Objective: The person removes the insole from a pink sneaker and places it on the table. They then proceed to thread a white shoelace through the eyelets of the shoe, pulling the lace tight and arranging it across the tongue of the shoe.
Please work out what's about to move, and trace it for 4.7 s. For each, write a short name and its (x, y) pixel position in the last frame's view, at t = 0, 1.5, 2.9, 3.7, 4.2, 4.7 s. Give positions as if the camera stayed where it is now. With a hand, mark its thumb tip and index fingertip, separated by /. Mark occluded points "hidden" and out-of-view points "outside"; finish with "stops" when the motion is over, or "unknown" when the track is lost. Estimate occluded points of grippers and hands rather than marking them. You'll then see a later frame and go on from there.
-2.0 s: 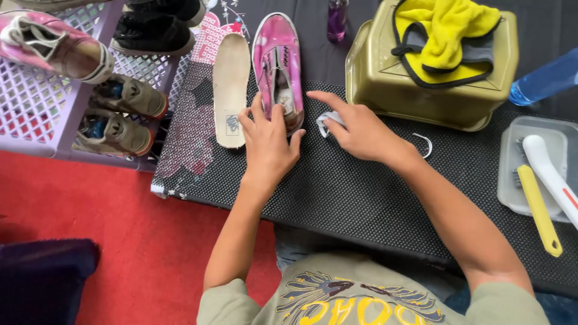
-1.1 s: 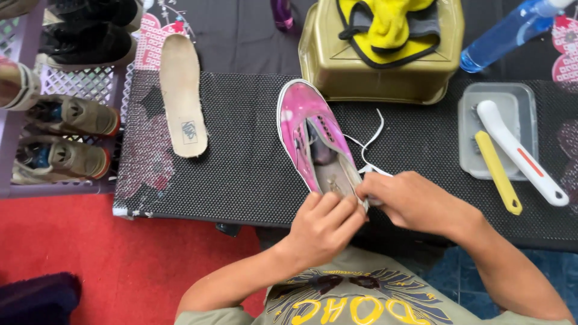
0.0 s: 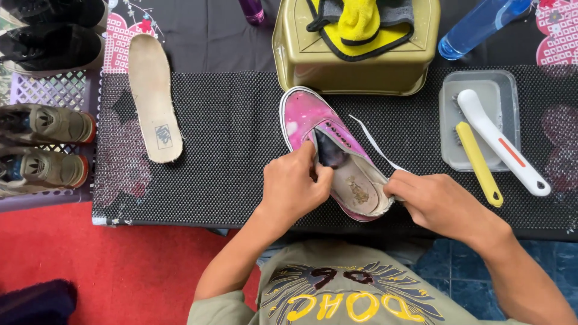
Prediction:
pink canvas sneaker: (332, 153) (289, 145) (282, 147) stops
beige Vans insole: (154, 99) (154, 99) (155, 96) (202, 103) (270, 152) (305, 160)
white shoelace: (384, 158) (452, 85) (386, 114) stops
left hand: (318, 167)/(306, 168) (276, 157)/(266, 164) (160, 116)/(138, 114) (236, 139)/(226, 117) (225, 138)/(256, 90) (288, 122)/(287, 114)
right hand: (409, 197)/(392, 195) (470, 74)/(476, 68) (216, 151)/(211, 140) (236, 176)/(241, 104) (323, 212)/(324, 154) (323, 211)/(349, 150)

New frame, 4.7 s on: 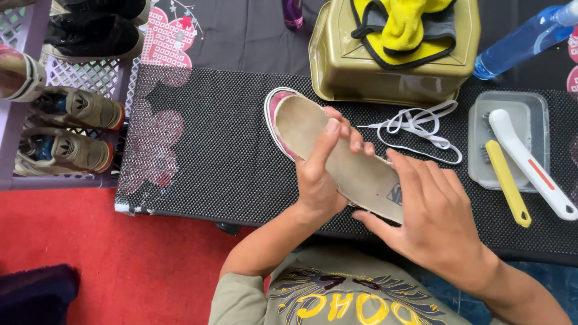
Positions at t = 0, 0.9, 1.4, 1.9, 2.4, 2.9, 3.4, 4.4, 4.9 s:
pink canvas sneaker: (282, 122) (325, 140) (327, 143) (325, 140) (321, 138) (309, 131) (320, 141) (323, 149) (323, 150)
beige Vans insole: (348, 162) (411, 190) (406, 203) (390, 187) (353, 162) (331, 163) (351, 172) (361, 169) (352, 168)
left hand: (337, 123)/(336, 116) (333, 156)/(319, 153) (319, 158)/(324, 151) (316, 144)/(319, 149) (323, 144)/(323, 146) (319, 152)/(318, 150) (314, 151)/(316, 152) (370, 217)/(371, 190) (370, 220)/(369, 202)
right hand: (355, 216)/(390, 157) (438, 226)/(440, 201) (430, 229)/(426, 222) (414, 216)/(424, 210) (356, 182)/(366, 171) (324, 179)/(333, 158) (363, 207)/(389, 176) (373, 200)/(379, 183) (378, 196)/(380, 195)

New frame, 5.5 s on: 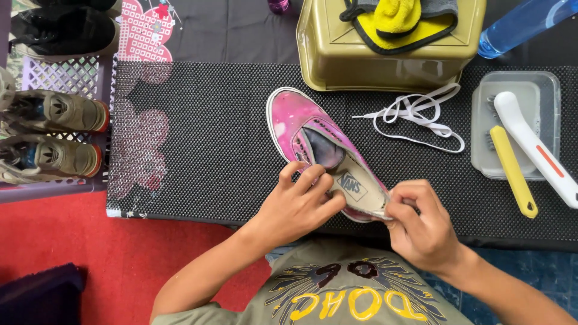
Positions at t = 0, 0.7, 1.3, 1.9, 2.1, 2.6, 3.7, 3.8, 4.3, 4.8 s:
pink canvas sneaker: (327, 155) (331, 158) (334, 163) (329, 161) (334, 160) (334, 160) (334, 160) (334, 160) (340, 151) (355, 137)
white shoelace: (415, 113) (415, 113) (432, 111) (382, 127) (394, 125) (424, 115) stops
olive-gold plastic tub: (390, 43) (390, 43) (390, 43) (390, 43) (390, 43) (389, 21) (383, 6) stops
left hand: (334, 192)/(332, 198) (319, 199)/(319, 210) (322, 133)/(307, 114) (312, 178)/(309, 166) (331, 171)/(304, 167) (342, 33)/(316, 16) (344, 110)/(312, 52) (343, 142)/(302, 102) (321, 163)/(316, 154) (339, 143)/(332, 136)
right hand: (387, 206)/(391, 209) (365, 185)/(370, 185) (366, 119)/(374, 118) (358, 87)/(374, 82) (404, 48)/(433, 53) (452, 23)/(457, 56) (381, 68)/(411, 48) (346, 124)/(368, 109) (360, 156)/(375, 160) (374, 148)/(395, 149)

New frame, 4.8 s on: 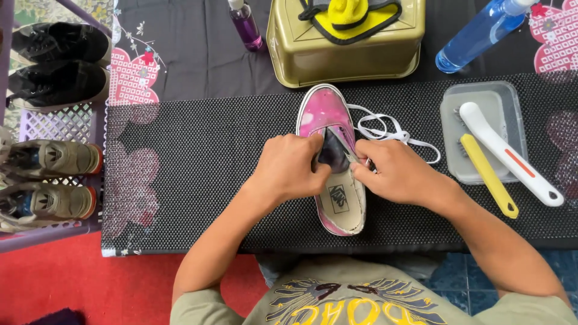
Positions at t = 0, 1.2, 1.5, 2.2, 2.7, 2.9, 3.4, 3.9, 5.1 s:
white shoelace: (390, 133) (372, 156) (373, 158) (381, 125) (371, 165) (400, 137) (388, 138) (391, 141) (374, 161)
left hand: (317, 166)/(310, 159) (314, 162)/(302, 176) (314, 162)/(303, 175) (315, 159)/(302, 175) (317, 156)/(307, 139) (314, 155)/(309, 139) (314, 152)/(313, 138) (313, 146)/(312, 140) (313, 152)/(316, 144)
right hand: (352, 167)/(372, 167) (316, 116)/(306, 121) (314, 122)/(310, 125) (314, 129)/(312, 138) (317, 130)/(317, 128) (331, 151)/(336, 139) (330, 148)/(332, 148) (322, 146)/(326, 150) outside

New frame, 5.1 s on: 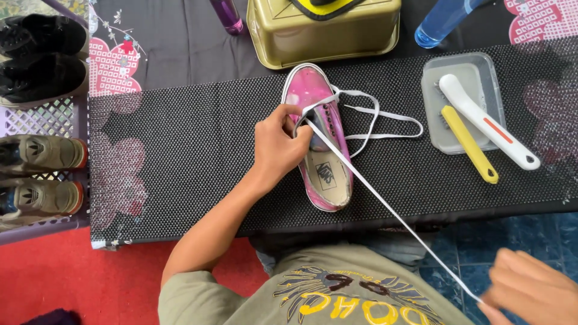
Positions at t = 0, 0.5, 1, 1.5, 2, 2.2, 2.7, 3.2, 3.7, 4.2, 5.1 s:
white shoelace: (361, 135) (367, 129) (356, 117) (362, 116) (353, 113) (346, 103) (342, 92) (336, 38) (325, 82) (321, 84) (314, 82)
left hand: (301, 129)/(303, 121) (304, 132)/(299, 108) (297, 159)/(297, 170) (311, 119)/(313, 114) (327, 97)/(320, 93) (317, 92)/(314, 94) (319, 87)/(312, 95) (309, 77)/(298, 92) (274, 71)/(269, 91) (272, 70)/(243, 47) (325, 116)/(313, 114)
right hand: (476, 294)/(499, 313) (397, 205)/(404, 206) (377, 101)/(375, 89) (396, 108)/(400, 108) (357, 97)/(365, 69) (351, 85)/(355, 85) (335, 96)/(338, 100) (355, 33)/(360, 39) (380, 48)/(369, 36) (391, 63)/(381, 68) (336, 91)/(329, 90)

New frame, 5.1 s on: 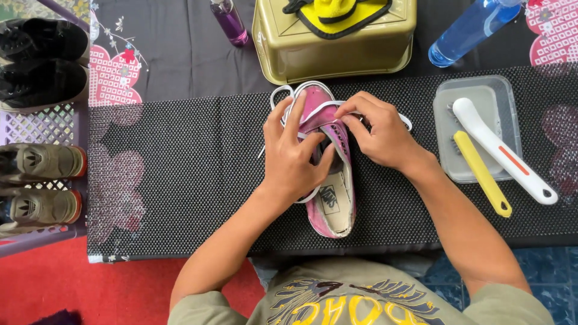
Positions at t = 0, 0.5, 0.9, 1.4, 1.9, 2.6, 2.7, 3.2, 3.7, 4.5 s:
pink canvas sneaker: (329, 159) (329, 160) (328, 160) (328, 159) (327, 159) (322, 159) (322, 160) (322, 161) (315, 172) (315, 172)
white shoelace: (321, 106) (321, 106) (321, 107) (322, 108) (326, 107) (311, 123) (307, 131) (307, 260) (297, 164) (316, 167)
left hand: (331, 141)/(318, 140) (332, 142)/(323, 134) (327, 138)/(324, 133) (326, 140)/(321, 135) (326, 141)/(322, 136) (318, 191)/(315, 180) (301, 218)/(298, 208) outside (331, 249)/(332, 240) (257, 165)/(257, 168)
right hand: (343, 115)/(336, 114) (340, 120)/(335, 122) (335, 125)/(327, 121) (336, 124)/(331, 124) (329, 149)/(334, 131) (339, 141)/(340, 130) (341, 142)/(342, 130) (339, 140)/(338, 129) (355, 221)/(347, 224) (395, 163)/(388, 159)

